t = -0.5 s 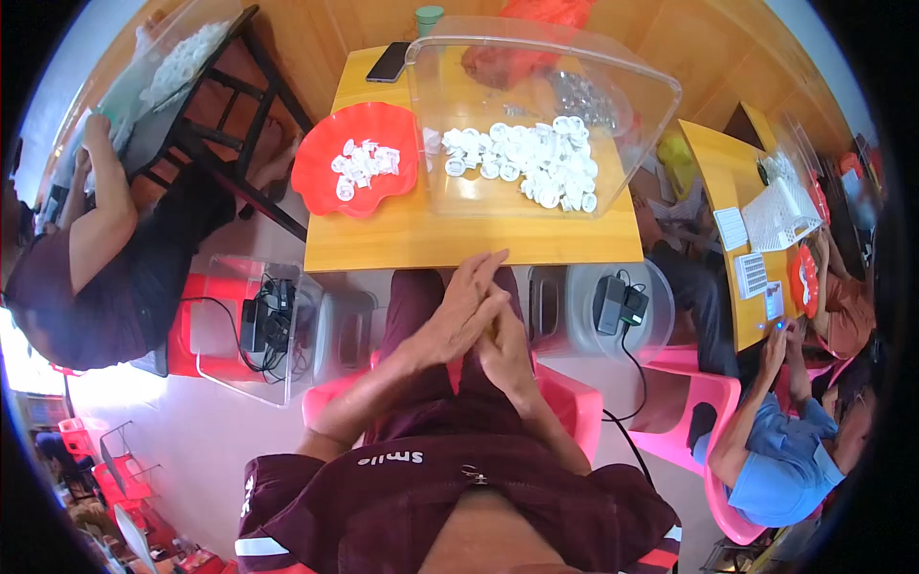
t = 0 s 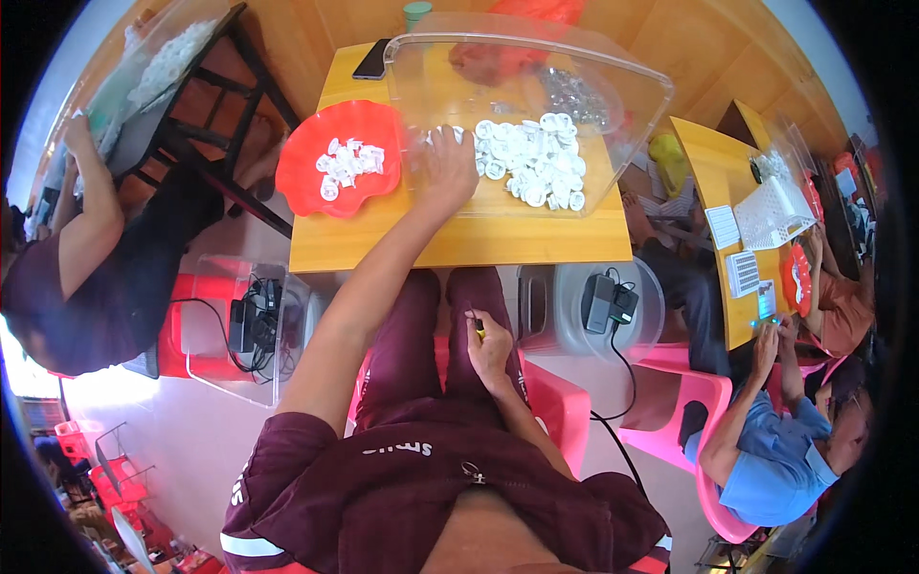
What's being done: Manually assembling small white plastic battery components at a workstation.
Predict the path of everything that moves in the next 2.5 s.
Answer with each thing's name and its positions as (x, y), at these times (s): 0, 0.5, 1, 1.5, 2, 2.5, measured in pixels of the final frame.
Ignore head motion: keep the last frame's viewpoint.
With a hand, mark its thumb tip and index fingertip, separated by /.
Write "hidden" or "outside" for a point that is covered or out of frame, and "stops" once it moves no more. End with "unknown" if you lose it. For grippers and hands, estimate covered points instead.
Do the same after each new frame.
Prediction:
small yellow and black screwdriver: (478, 326) (475, 328) (474, 328) (524, 309) (538, 278) (522, 266)
round white plastic component: hidden hidden hidden (476, 219) (485, 274) (469, 280)
left hand: (467, 155)/(466, 137) (462, 177)/(467, 169) (466, 161)/(469, 148) (476, 217)/(475, 202) (472, 265)/(483, 255) (448, 268)/(474, 257)
right hand: (470, 318)/(473, 313) (468, 321)/(472, 313) (469, 323)/(471, 314) (501, 292)/(500, 283) (502, 273)/(503, 267) (496, 280)/(498, 251)

